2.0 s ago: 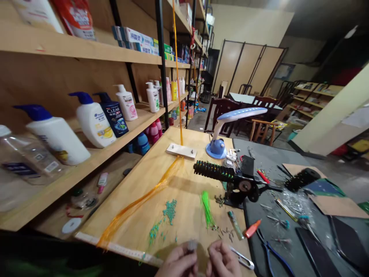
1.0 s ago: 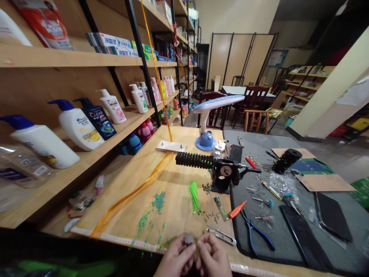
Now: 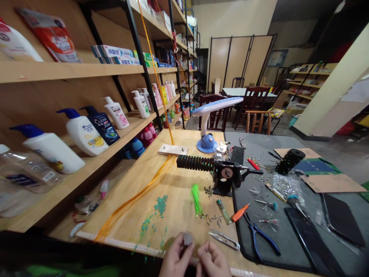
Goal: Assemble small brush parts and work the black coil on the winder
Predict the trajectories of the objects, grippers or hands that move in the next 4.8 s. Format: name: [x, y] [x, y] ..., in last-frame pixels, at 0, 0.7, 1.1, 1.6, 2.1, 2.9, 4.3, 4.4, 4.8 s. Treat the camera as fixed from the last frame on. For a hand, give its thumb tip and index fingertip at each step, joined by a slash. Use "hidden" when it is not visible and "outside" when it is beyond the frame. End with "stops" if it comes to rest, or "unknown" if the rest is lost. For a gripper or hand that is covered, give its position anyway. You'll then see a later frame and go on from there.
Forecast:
small gray-headed tool with thin metal shaft: [187, 239] [188, 242] [189, 244] [190, 247] [185, 242] stops
right hand: [199, 245]/[198, 256] [197, 244]/[197, 257] [199, 244]/[198, 254] [199, 244]/[197, 247] [196, 252]/[197, 230] [195, 254]/[194, 228] [197, 250]/[192, 230] [197, 250]/[191, 232] [195, 255]/[191, 231]

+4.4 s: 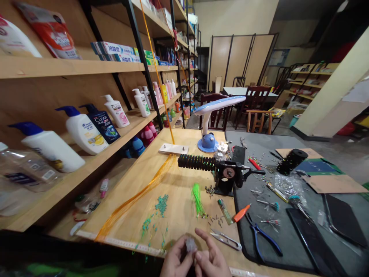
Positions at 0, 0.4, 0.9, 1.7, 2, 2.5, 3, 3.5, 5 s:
right hand: [198, 250]/[192, 232] [196, 256]/[192, 231] [196, 256]/[192, 231] [197, 254]/[192, 232] [198, 252]/[192, 232] [201, 251]/[193, 231] [203, 247]/[196, 230] [201, 250]/[195, 229] [200, 243]/[197, 248]

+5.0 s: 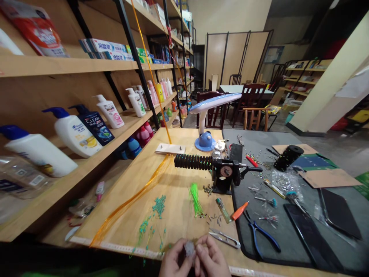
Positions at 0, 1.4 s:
right hand: [199, 243]/[196, 248] [203, 236]/[200, 245]

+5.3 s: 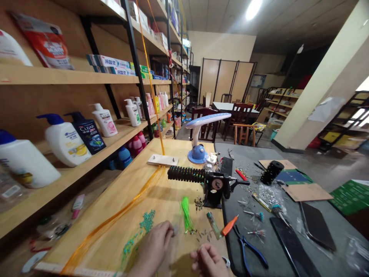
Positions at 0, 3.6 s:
left hand: [169, 231]/[172, 235] [204, 258]/[200, 272]
right hand: [201, 246]/[199, 253] [225, 267]/[225, 256]

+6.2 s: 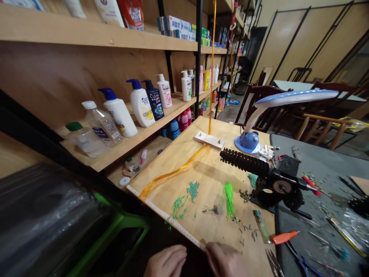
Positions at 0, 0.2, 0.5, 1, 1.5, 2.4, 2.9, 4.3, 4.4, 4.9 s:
left hand: [180, 256]/[189, 256] [181, 258]/[190, 256] [180, 255]/[189, 251] [180, 256]/[188, 244] [177, 255]/[188, 241] [181, 253]/[186, 243] [182, 253]/[186, 244] [182, 249]/[186, 249] stops

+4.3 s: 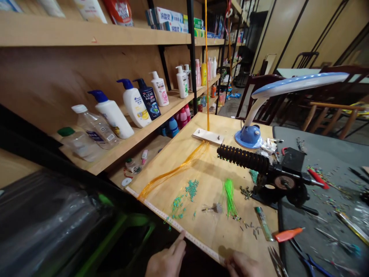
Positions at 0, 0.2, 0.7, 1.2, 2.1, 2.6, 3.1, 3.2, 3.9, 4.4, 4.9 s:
left hand: [180, 248]/[185, 247] [180, 252]/[185, 245] [179, 252]/[184, 247] [207, 261]/[211, 248] [209, 240]/[201, 253] [212, 239]/[204, 251] [215, 239]/[206, 248] [216, 239]/[208, 248] [216, 246]/[208, 256] [218, 251]/[210, 259] [218, 249]/[211, 260]

